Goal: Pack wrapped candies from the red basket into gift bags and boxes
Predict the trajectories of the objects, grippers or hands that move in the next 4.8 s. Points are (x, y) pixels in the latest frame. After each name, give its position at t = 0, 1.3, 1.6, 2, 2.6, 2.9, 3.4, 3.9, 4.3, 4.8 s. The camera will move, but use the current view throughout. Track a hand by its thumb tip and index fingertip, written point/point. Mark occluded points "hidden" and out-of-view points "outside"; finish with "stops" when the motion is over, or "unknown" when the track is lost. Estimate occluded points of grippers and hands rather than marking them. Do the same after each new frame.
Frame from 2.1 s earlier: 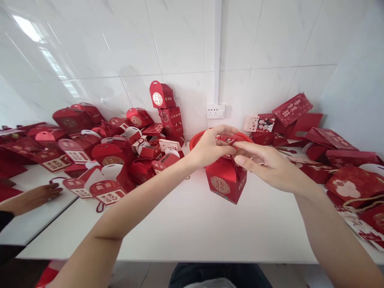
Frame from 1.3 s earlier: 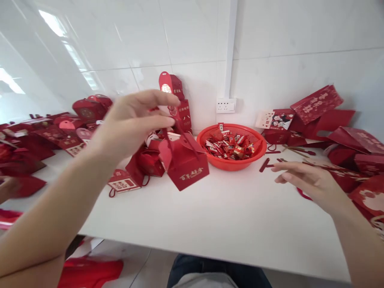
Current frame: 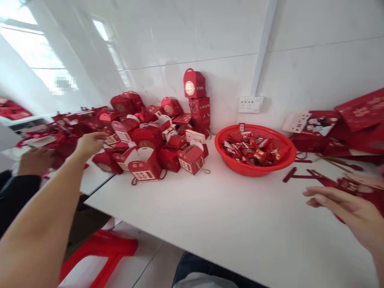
cream and red gift bag with cartoon couple: (311, 123) (311, 123) (311, 123) (311, 123) (311, 123) (311, 123) (302, 121) (323, 130) (273, 205) (247, 186)
left hand: (89, 145)/(85, 152) (244, 157)/(252, 151) (248, 150)/(252, 139) (249, 156)/(252, 139) (252, 146)/(253, 144) (247, 152)/(251, 149) (245, 154)/(251, 152) (255, 139)/(262, 134) (283, 170)/(289, 164) (248, 164)/(236, 168)
right hand: (310, 196)/(307, 192) (292, 196)/(284, 197) (294, 196)/(286, 195) (302, 190)/(296, 187) (346, 163)/(339, 155) (332, 134)/(328, 127) (281, 112)/(285, 111) (354, 97)/(353, 99) (279, 158)/(292, 167) (253, 162)/(258, 175)

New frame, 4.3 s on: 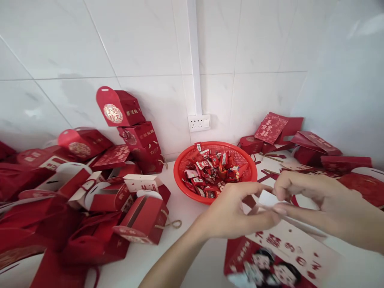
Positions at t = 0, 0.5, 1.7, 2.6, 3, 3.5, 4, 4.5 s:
cream and red gift bag with cartoon couple: (277, 254) (236, 230) (234, 237) stops
handful of red and white wrapped candies: hidden hidden hidden (227, 160) (222, 160) (230, 159) (241, 158) (240, 157)
left hand: (281, 218)/(278, 201) (233, 210)/(220, 222) (212, 185)/(212, 177) (209, 177)/(216, 170) (219, 165)/(219, 169) (226, 170)/(225, 173) (216, 195)/(221, 179) (209, 160)/(209, 162)
right hand: (272, 204)/(285, 207) (239, 208)/(247, 219) (232, 171)/(224, 173) (227, 163)/(221, 158) (225, 162)/(221, 157) (230, 157)/(234, 157) (235, 150)/(238, 152) (235, 151)/(235, 152)

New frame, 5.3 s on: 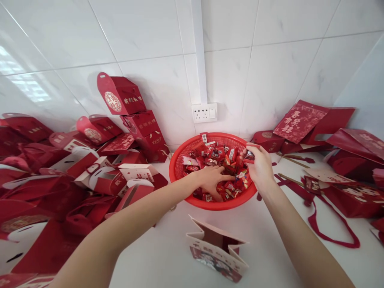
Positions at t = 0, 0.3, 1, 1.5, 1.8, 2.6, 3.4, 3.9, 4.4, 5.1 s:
handful of red and white wrapped candies: (248, 155) (253, 155) (251, 155) (248, 155) (247, 155) (239, 158) (241, 161) (244, 157) stops
left hand: (221, 200)/(234, 179) (221, 184)/(222, 177) (229, 177)/(224, 178) (215, 160)/(207, 154) (216, 173)/(216, 168) (233, 180)/(233, 166) (210, 173)/(216, 166) (211, 168)/(211, 165) (219, 178)/(223, 171) (219, 177)/(219, 169)
right hand: (246, 146)/(249, 147) (252, 145)/(256, 145) (250, 146)/(254, 145) (248, 145)/(251, 146) (246, 147)/(250, 148) (238, 156)/(238, 154) (234, 160)/(234, 158) (238, 153)/(240, 152) stops

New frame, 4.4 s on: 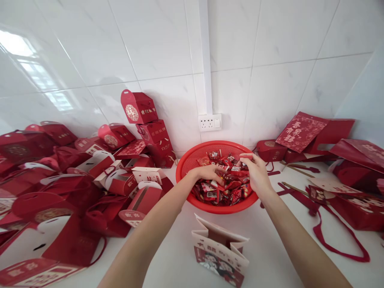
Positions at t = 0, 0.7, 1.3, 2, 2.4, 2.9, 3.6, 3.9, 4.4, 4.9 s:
left hand: (223, 184)/(227, 177) (223, 182)/(223, 176) (223, 175)/(226, 170) (220, 161)/(228, 160) (216, 164)/(227, 162) (219, 179)/(229, 174) (220, 178)/(227, 177) (219, 167)/(224, 164) (218, 170)/(222, 171) (223, 186)/(220, 185)
right hand: (240, 157)/(242, 157) (240, 158)/(242, 156) (240, 157)/(241, 157) (231, 159)/(236, 157) (235, 161)/(239, 156) (236, 158)/(236, 156) (239, 155)/(240, 154) stops

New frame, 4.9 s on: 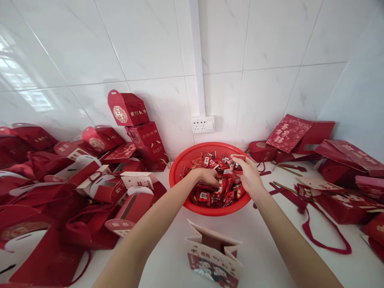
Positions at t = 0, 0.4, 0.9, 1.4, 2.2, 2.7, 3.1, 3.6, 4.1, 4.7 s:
left hand: (217, 189)/(214, 188) (219, 200)/(218, 194) (223, 165)/(216, 169) (211, 156)/(212, 156) (209, 183)/(222, 181) (214, 191)/(221, 190) (220, 204)/(221, 195) (217, 202)/(221, 193) (214, 199)/(219, 195) (224, 163)/(221, 152)

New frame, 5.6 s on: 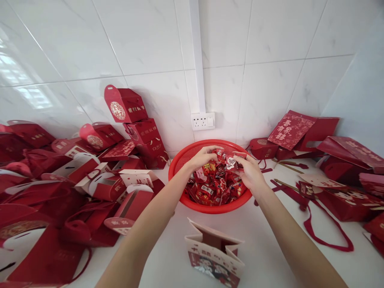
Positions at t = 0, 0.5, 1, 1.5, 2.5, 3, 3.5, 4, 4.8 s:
handful of red and white wrapped candies: (235, 162) (234, 161) (237, 161) (238, 164) (232, 167) (219, 174) (253, 167) (286, 164) (244, 167)
left hand: (216, 160)/(225, 150) (225, 159)/(224, 155) (223, 166)/(226, 167) (226, 197)/(232, 188) (207, 160)/(203, 165) (205, 178)/(203, 154) (206, 201)/(213, 202) (216, 175)/(218, 173) (202, 166)/(199, 164)
right hand: (230, 155)/(235, 154) (226, 160)/(231, 156) (230, 157)/(237, 155) (231, 157)/(237, 156) (220, 161)/(223, 155) (210, 175)/(220, 159) (245, 162)/(253, 148) (273, 156)/(281, 140) (235, 163)/(238, 152)

